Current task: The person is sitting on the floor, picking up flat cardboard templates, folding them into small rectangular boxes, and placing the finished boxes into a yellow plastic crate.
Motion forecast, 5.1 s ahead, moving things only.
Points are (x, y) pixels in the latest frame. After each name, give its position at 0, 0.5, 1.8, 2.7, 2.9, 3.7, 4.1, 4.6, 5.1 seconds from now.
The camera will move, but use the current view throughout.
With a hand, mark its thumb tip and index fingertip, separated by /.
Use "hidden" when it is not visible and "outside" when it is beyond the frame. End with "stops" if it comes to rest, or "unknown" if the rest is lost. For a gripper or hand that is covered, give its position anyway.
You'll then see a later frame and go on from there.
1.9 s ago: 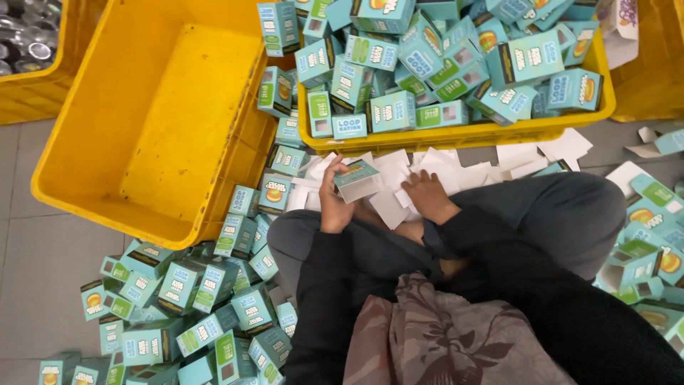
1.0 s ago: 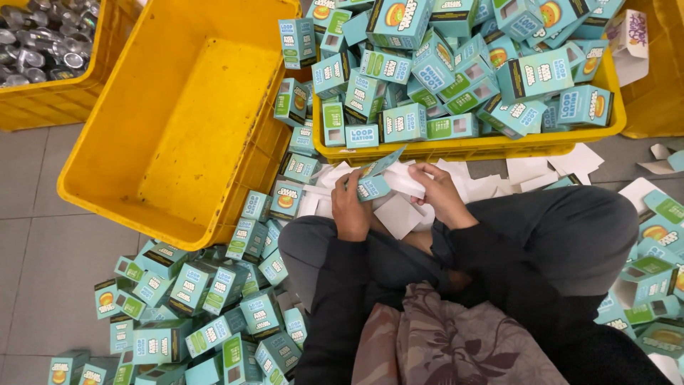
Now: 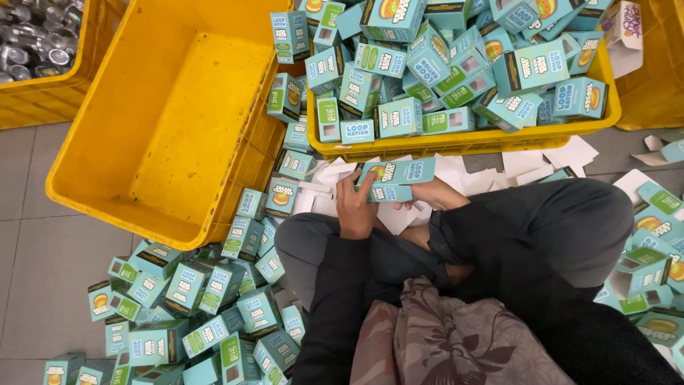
teal printed cardboard box: (393, 182) (391, 183) (409, 232) (406, 217) (405, 215) (400, 214) (400, 216) (409, 185) (327, 74)
left hand: (378, 186)/(375, 170) (382, 191)/(376, 170) (415, 225)/(397, 209) (431, 236)/(354, 184) (428, 237)/(351, 186) (426, 231)/(376, 181) (423, 231)/(385, 189) (411, 234)/(355, 184) (322, 195)/(301, 184)
right hand: (393, 184)/(393, 185) (404, 186)/(397, 194) (413, 208)/(423, 189) (406, 203)/(398, 186) (406, 198)/(399, 184) (403, 207)/(396, 187) (403, 208)/(399, 195) (425, 193)/(427, 150) (334, 94)/(334, 38)

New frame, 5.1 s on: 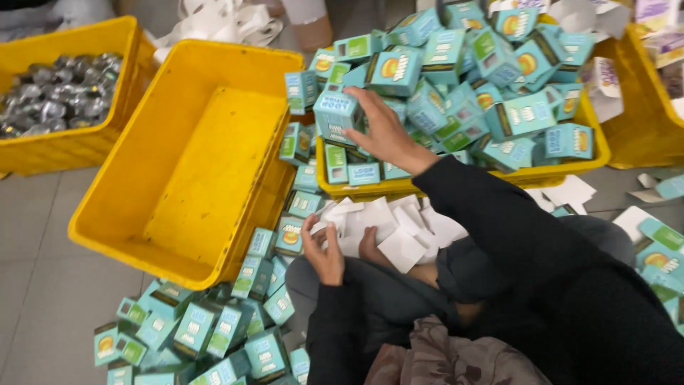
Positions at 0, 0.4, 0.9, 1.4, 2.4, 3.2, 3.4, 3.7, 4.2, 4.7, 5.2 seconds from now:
teal printed cardboard box: (339, 118) (342, 135) (349, 137) stops
teal printed cardboard box: hidden hidden hidden (656, 229) outside (426, 234) (431, 239) (434, 234) (447, 267) (435, 248) (436, 248)
left hand: (331, 225)/(312, 214) (331, 220)/(323, 213) (326, 217)/(319, 208) (329, 218)/(324, 210) (362, 228)/(356, 215) (435, 225)/(411, 227) (436, 230)/(423, 230) (427, 231)/(395, 201) (441, 254)/(432, 231) (469, 273)/(409, 207) (453, 267)/(400, 210)
right hand: (344, 134)/(345, 89) (347, 136)/(344, 114) (366, 174)/(359, 147) (656, 250)/(674, 220) outside (456, 211)/(437, 221) (446, 219)/(434, 227) (450, 220)/(449, 188) (450, 245)/(455, 237) (440, 239)/(472, 216) (442, 225)/(440, 216)

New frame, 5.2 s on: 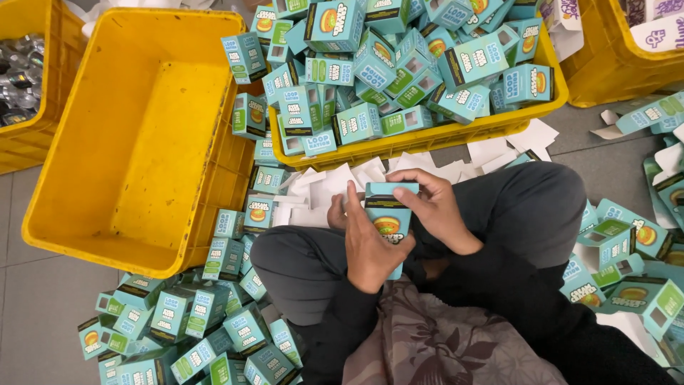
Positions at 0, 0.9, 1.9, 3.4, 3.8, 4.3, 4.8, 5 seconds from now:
teal printed cardboard box: (388, 216) (380, 215) (377, 216) (318, 183) (314, 181) (293, 183) (301, 185) (304, 184)
white cardboard insert: (371, 210) (371, 210) (371, 210) (371, 210) (371, 210) (351, 204) (346, 226) (349, 220)
left hand: (408, 232)/(347, 182) (407, 227)/(340, 181) (396, 214)/(360, 185) (336, 193)/(311, 174) (334, 196)/(307, 179) (319, 187)/(291, 183) (325, 192)/(294, 183) (325, 192)/(294, 181)
right hand: (392, 192)/(390, 182) (382, 204)/(374, 186) (387, 196)/(372, 177) (388, 187)/(385, 170) (387, 176)/(385, 173) (363, 198)/(355, 185) (348, 234)/(343, 216) (353, 232)/(348, 210)

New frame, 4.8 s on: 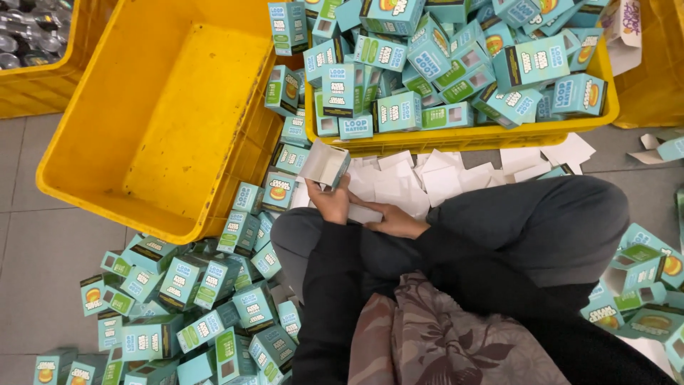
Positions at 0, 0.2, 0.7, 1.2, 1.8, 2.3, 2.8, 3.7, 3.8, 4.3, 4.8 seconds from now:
teal printed cardboard box: (326, 167) (330, 166) (353, 163) (359, 171) (357, 171) (359, 171) (360, 172) (370, 172) (377, 178) (392, 186) (393, 195)
white cardboard insert: (364, 214) (369, 208) (403, 155) (376, 152) hidden hidden hidden hidden hidden hidden hidden
left hand: (349, 177)/(319, 164) (350, 177)/(319, 162) (360, 179)/(339, 158) (366, 185)/(352, 160) (365, 182)/(350, 159) (368, 183)/(351, 158) (366, 182)/(351, 158) (385, 186)/(360, 165) (391, 192)/(369, 171) (393, 193)/(366, 156) (397, 204)/(380, 175)
right hand: (365, 223)/(362, 204) (372, 221)/(368, 198) (406, 169)/(401, 140) (392, 167)/(376, 160) (375, 155)/(379, 167) (370, 162)/(375, 173) (366, 169)/(364, 178) (400, 167)/(393, 143) (405, 169)/(404, 141) (404, 174)/(399, 153) (403, 178)/(399, 172)

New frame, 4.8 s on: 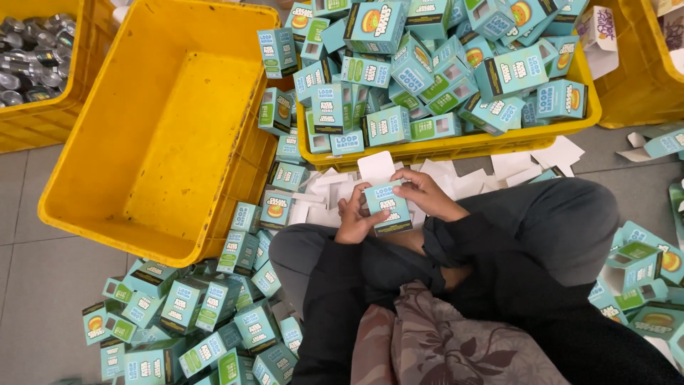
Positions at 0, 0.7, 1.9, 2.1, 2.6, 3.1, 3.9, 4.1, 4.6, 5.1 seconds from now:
teal printed cardboard box: (387, 206) (376, 196) (377, 195) (376, 195) (377, 198) (373, 195) outside (636, 10) (635, 33) (563, 61)
left hand: (391, 214)/(373, 188) (389, 204)/(352, 170) (392, 214)/(340, 175) (391, 214)/(342, 175) (391, 215)/(340, 176) (390, 212)/(337, 177) (380, 210)/(355, 178) (379, 208)/(365, 181) (379, 206)/(372, 186) (376, 205)/(370, 187)
right hand: (395, 189)/(391, 183) (387, 184)/(395, 156) (386, 181)/(375, 172) (382, 188)/(374, 172) (369, 195)/(361, 178) (379, 190)/(378, 157) (600, 22)/outside (631, 28)/outside (636, 21)/(672, 18) (596, 29)/(594, 28)

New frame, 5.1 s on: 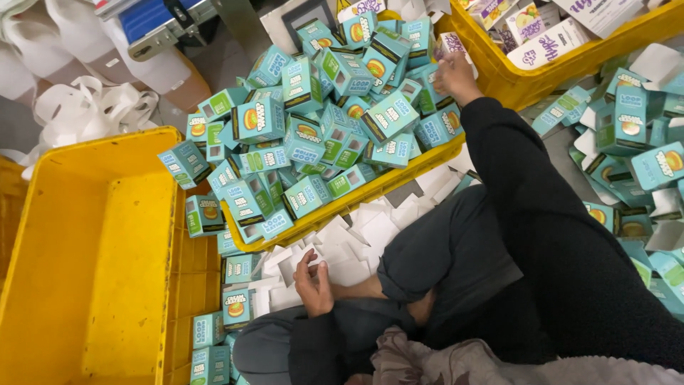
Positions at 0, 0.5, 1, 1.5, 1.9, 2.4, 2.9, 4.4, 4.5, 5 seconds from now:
teal printed cardboard box: (556, 113) (556, 113) (558, 123) (535, 128) (330, 238) (322, 248) (341, 247) (352, 261) stops
left hand: (324, 265)/(314, 250) (314, 267)/(310, 255) (314, 269)/(311, 260) (326, 264)/(325, 253) (330, 281)/(324, 233) (329, 252)/(312, 249) (332, 252)/(303, 235) (364, 273)/(311, 242) stops
right hand: (443, 63)/(443, 62) (542, 124)/(541, 125) (523, 147)/(522, 147) (552, 177)/(550, 169) (388, 268)/(388, 268) (347, 296)/(333, 248) (342, 249)/(335, 207) (342, 231)/(339, 231) (342, 230)/(340, 229) (340, 237)/(336, 234)

